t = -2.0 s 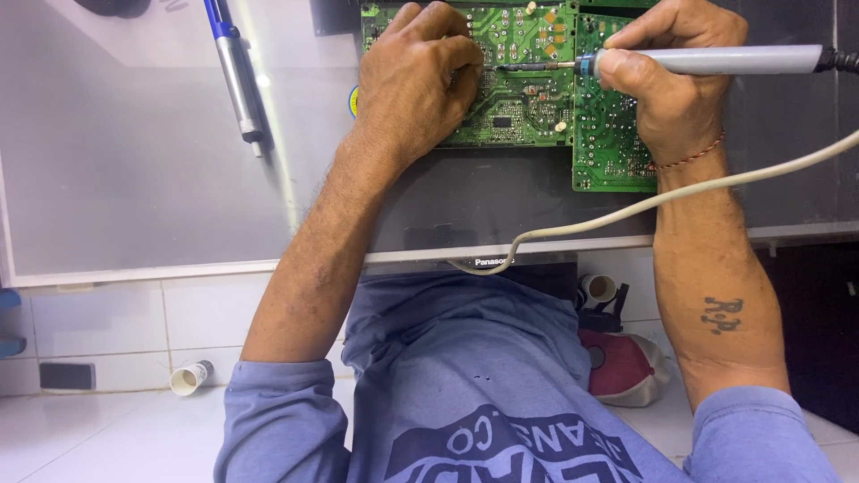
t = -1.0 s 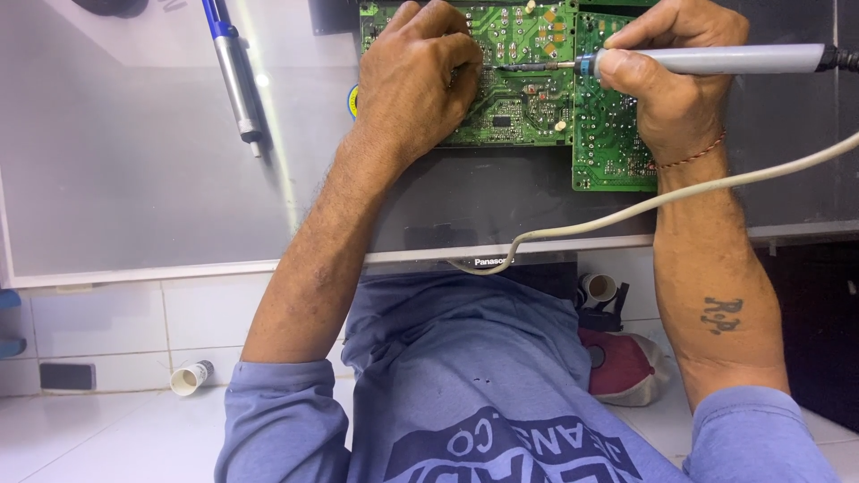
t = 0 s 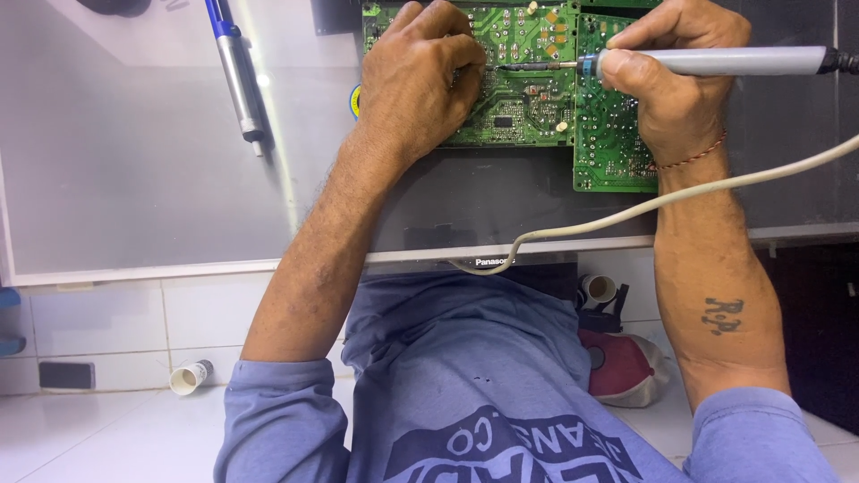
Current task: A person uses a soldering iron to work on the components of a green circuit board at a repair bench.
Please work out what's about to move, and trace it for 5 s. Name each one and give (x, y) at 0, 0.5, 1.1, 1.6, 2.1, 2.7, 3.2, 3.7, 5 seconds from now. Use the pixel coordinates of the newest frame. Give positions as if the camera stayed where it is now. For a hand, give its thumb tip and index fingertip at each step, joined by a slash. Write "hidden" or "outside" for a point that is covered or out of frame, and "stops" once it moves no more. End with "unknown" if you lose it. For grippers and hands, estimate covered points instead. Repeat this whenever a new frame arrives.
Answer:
grey soldering iron: (685, 62) (683, 62) (683, 61) (682, 62) (684, 61) (689, 62) (702, 58) stops
thin solder wire: (490, 67) (488, 67) (488, 68) (488, 67) (488, 70) (487, 62) (485, 50) (479, 47) (491, 51)
left hand: (467, 63)/(477, 69) (468, 62)/(476, 73) (465, 63)/(477, 70) (465, 64)/(475, 71) (465, 63)/(476, 68) (465, 60)/(475, 59) (461, 56)/(466, 58) (455, 48)/(459, 48) (462, 60)/(475, 59)
right hand: (606, 56)/(611, 50) (602, 57)/(609, 50) (603, 58)/(611, 50) (603, 58)/(608, 51) (603, 58)/(610, 50) (608, 60)/(615, 47) (625, 49)/(625, 39) stops

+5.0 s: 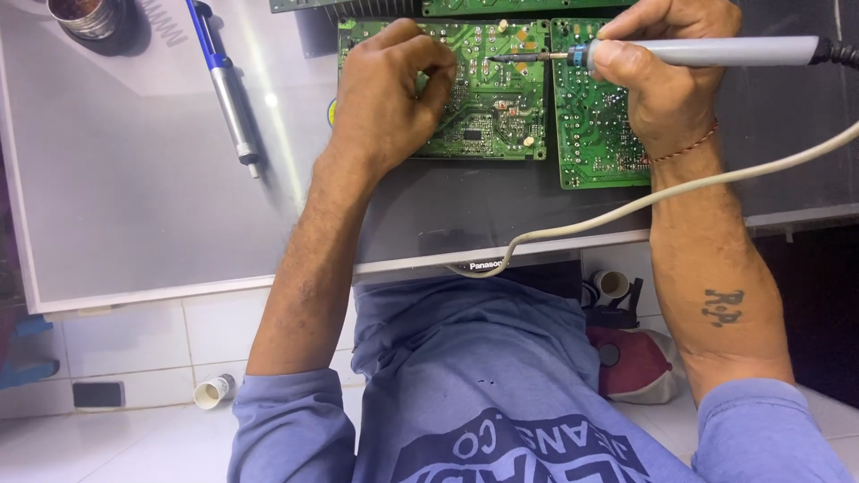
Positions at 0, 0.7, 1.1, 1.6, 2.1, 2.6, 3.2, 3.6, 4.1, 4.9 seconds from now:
thin solder wire: (466, 62) (439, 49) (420, 40) (394, 105) (451, 119) (483, 66) (480, 70) (477, 72) (478, 77) (479, 79)
left hand: (439, 72)/(451, 70) (419, 61)/(433, 60) (395, 45)/(400, 39) (373, 105)/(376, 110) (431, 132)/(435, 140) (452, 75)/(467, 80) (462, 70)/(458, 83) stops
right hand: (597, 46)/(599, 39) (598, 48)/(601, 41) (601, 48)/(603, 37) (597, 49)/(600, 37) (599, 45)/(605, 36) (601, 48)/(604, 39) (611, 51)/(612, 34) (611, 60)/(620, 46) (603, 62)/(609, 51) (592, 66)/(602, 56)

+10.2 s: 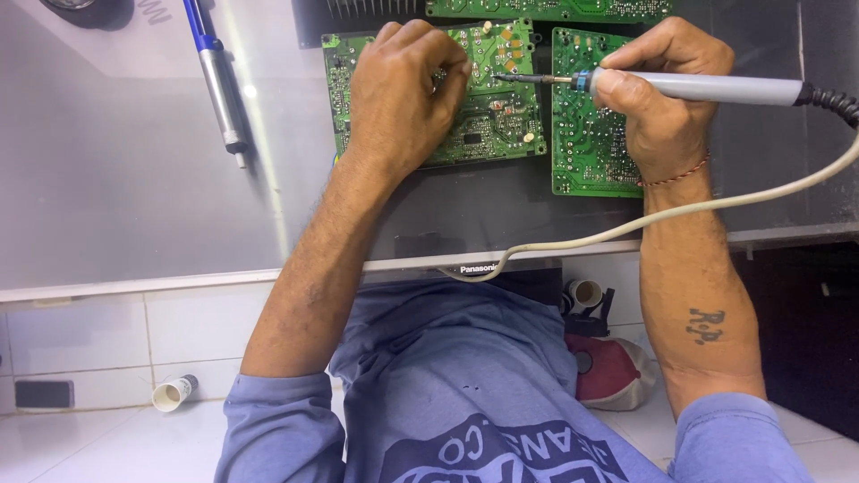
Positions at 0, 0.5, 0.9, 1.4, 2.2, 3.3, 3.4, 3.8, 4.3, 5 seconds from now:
thin solder wire: (481, 70) (439, 49) (473, 53) (477, 68) stops
left hand: (460, 62)/(458, 69) (409, 54)/(428, 52) (447, 56)/(454, 64) (458, 63)/(456, 71) (457, 60)/(451, 70) (461, 57)/(452, 72) stops

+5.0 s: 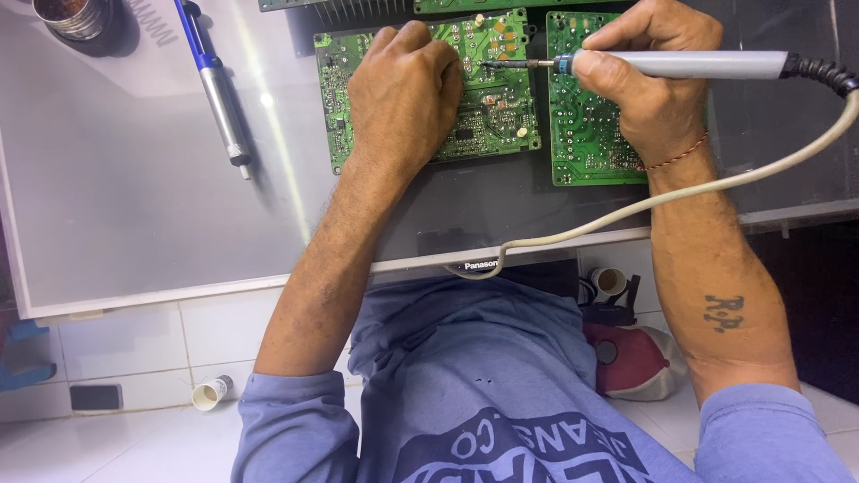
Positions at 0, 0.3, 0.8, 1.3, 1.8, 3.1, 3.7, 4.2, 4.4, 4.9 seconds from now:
thin solder wire: (471, 64) (470, 64) (471, 64) (472, 63) (466, 49) stops
left hand: (455, 56)/(446, 73) (452, 56)/(447, 74) (454, 56)/(448, 71) (453, 57)/(450, 70) (445, 47)/(447, 52) (451, 42)/(449, 54) (448, 40)/(445, 61) (448, 42)/(450, 53) (454, 44)/(450, 57) (446, 47)/(451, 58)

